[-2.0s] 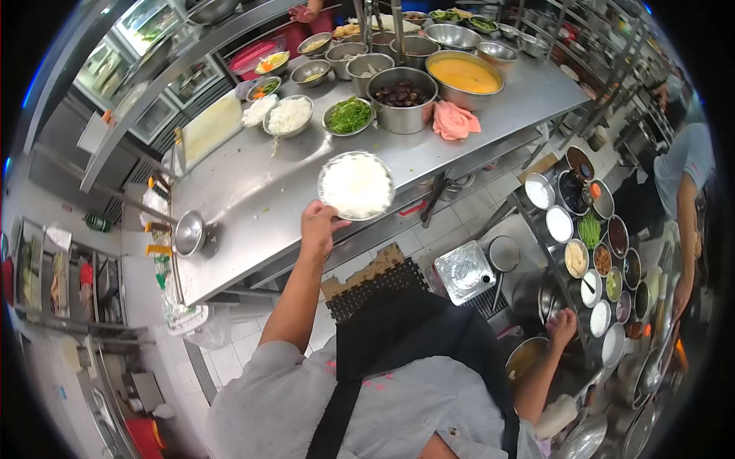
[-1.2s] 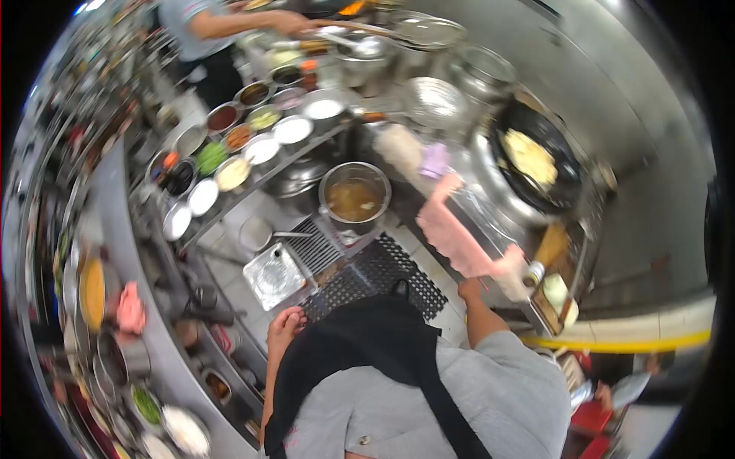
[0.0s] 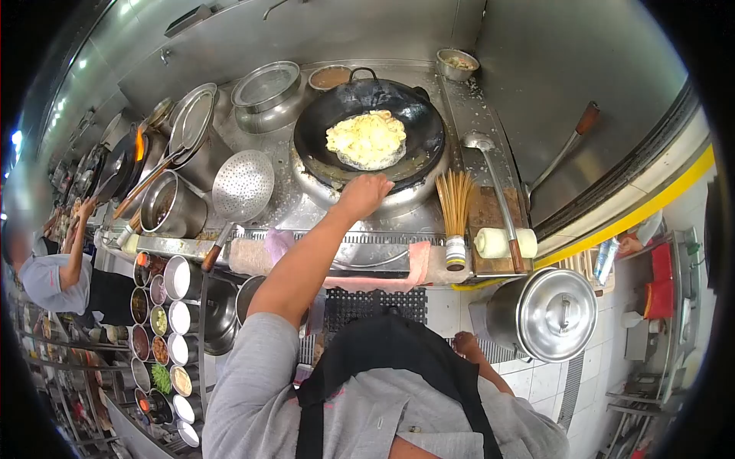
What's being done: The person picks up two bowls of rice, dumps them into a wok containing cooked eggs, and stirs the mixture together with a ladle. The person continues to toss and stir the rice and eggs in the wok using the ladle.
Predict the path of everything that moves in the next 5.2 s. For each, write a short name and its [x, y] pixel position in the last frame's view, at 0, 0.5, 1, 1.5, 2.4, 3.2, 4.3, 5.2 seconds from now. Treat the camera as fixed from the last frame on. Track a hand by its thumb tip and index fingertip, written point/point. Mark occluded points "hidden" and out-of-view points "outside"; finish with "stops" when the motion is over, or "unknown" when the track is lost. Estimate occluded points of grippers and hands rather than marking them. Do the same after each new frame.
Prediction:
steel rice bowl: outside outside outside outside outside outside outside [314, 275]
black wok: [370, 134] [360, 152] [360, 151] [368, 139] [358, 145] stops
left hand: [391, 186]/[381, 188] [392, 184]/[375, 189] [384, 198]/[369, 205] [384, 184]/[372, 189] [326, 373]/[318, 370] outside outside [287, 306]/[287, 309]
right hand: [449, 344]/[449, 343] [452, 326]/[450, 326] [448, 332]/[445, 329] [448, 345]/[450, 343] [428, 296]/[428, 295] [354, 336]/[356, 336] [356, 331]/[360, 332] [357, 265]/[359, 265]

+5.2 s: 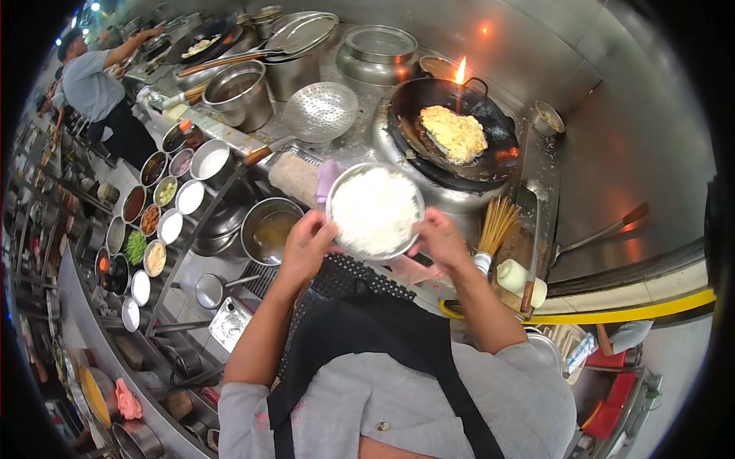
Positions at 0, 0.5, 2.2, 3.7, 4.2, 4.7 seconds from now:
steel rice bowl: outside outside outside outside [205, 457] [283, 290]
steel rice bowl: [376, 211] [473, 89] [437, 84] outside stops
steel rice bowl: outside outside outside outside outside [212, 362]
left hand: [335, 225]/[333, 229] [331, 228]/[334, 225] [235, 315]/[238, 309] outside outside [200, 381]/[201, 375]
right hand: [413, 225]/[413, 226] [486, 106]/[488, 102] [470, 86]/[474, 84] outside [212, 440]/[212, 439] [330, 288]/[333, 287]

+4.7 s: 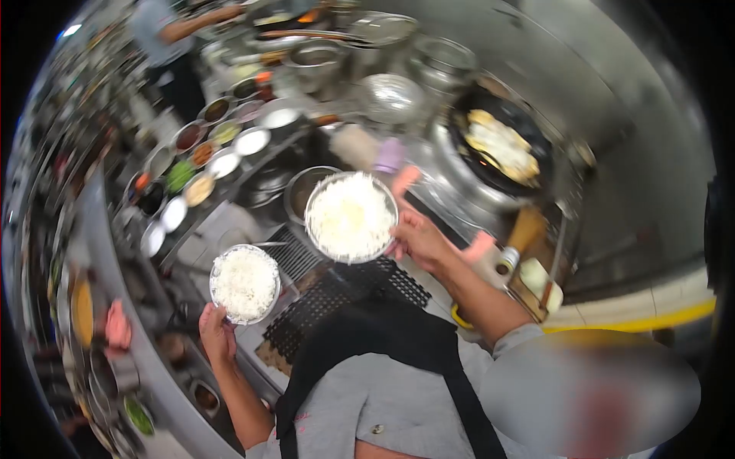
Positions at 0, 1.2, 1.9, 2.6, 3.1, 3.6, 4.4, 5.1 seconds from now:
steel rice bowl: [351, 217] [534, 112] [516, 124] [581, 189] [551, 154] [484, 130] [179, 362] outside
steel rice bowl: [245, 285] [370, 115] [440, 96] [517, 113] [528, 98] [474, 121] [180, 374] outside
left hand: [221, 305]/[224, 300] [315, 147]/[312, 148] [384, 115]/[384, 119] [496, 122]/[497, 117] [495, 96]/[496, 98] [429, 122]/[423, 119] [193, 388]/[190, 388] [194, 433]/[194, 428]
right hand: [390, 229]/[393, 230] [550, 123]/[552, 120] [530, 133]/[529, 131] [589, 220]/[589, 224] [561, 181]/[559, 179] [487, 143]/[495, 150] [338, 253]/[347, 256] [320, 278]/[321, 273]

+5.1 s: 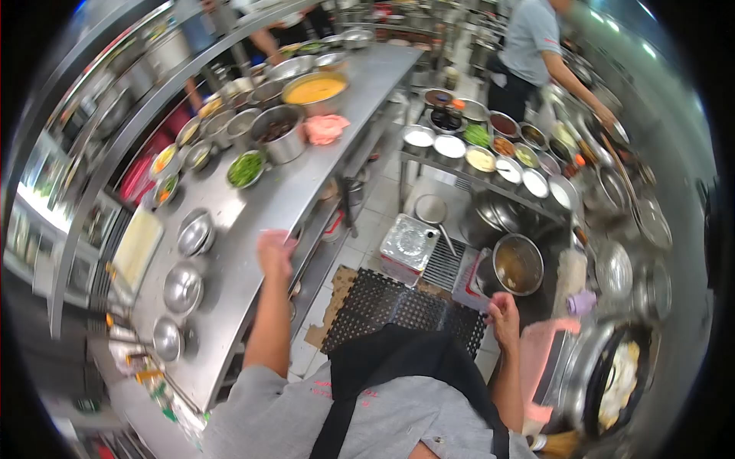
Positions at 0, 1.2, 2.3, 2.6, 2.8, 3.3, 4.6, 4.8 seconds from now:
long steel ladle with wooden handle: hidden outside [622, 388] [631, 397] [619, 400] [659, 379] [668, 381] [648, 425]
left hand: [270, 232]/[273, 231] [610, 393]/[611, 389] [607, 389]/[603, 383] stops
right hand: [489, 301]/[490, 299] outside [607, 405]/[611, 405] [613, 405]/[620, 407] [602, 416]/[617, 413] [640, 386]/[645, 386] [665, 388]/[662, 391] [643, 435]/[640, 439]

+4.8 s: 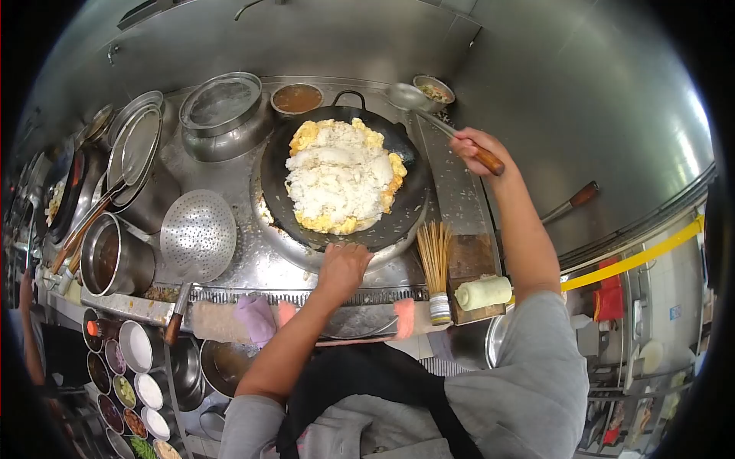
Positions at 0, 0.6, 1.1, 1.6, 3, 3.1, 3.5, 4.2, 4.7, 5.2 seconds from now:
long steel ladle with wooden handle: [442, 126] [478, 111] [303, 89] [247, 108] [465, 104] [443, 96] [297, 89] [262, 90] [388, 73] [381, 87]
right hand: [456, 132]/[463, 138] [478, 135]/[486, 119] [312, 108]/[309, 105] [257, 106]/[262, 106] [466, 127]/[475, 113] [446, 120]/[451, 108] [303, 110]/[301, 104] [272, 85]/[276, 88] [394, 72]/[393, 75] [380, 101]/[384, 105]

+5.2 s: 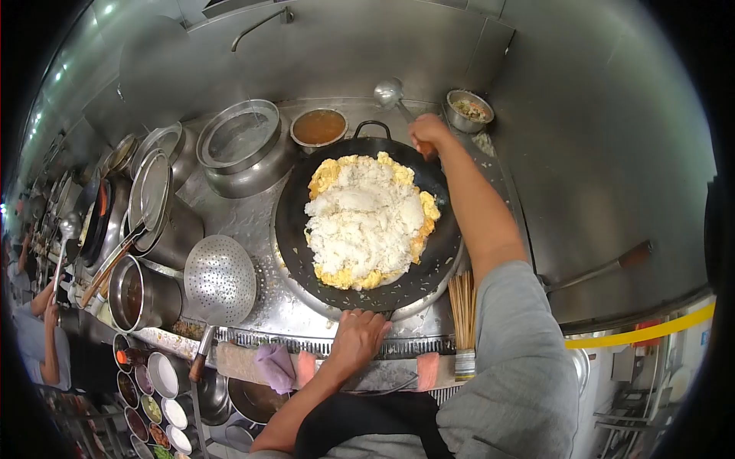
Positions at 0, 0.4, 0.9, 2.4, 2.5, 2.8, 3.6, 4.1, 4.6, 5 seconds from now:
black wok: [366, 224] [352, 230] [360, 227] [354, 230] [353, 230] [358, 227] [367, 236] [373, 240] [372, 248] [369, 248]
long steel ladle with wooden handle: [407, 115] [317, 107] [253, 149] [315, 111] [298, 116] [249, 154] [506, 134] [559, 174] [547, 197] [525, 248]
right hand: [406, 132]/[411, 136] [327, 128]/[328, 124] [258, 145]/[266, 146] [324, 128]/[321, 123] [309, 134]/[306, 129] [252, 166]/[257, 167] [520, 135]/[525, 142] [580, 185]/[559, 182] [546, 233]/[553, 211] [520, 304]/[526, 273]

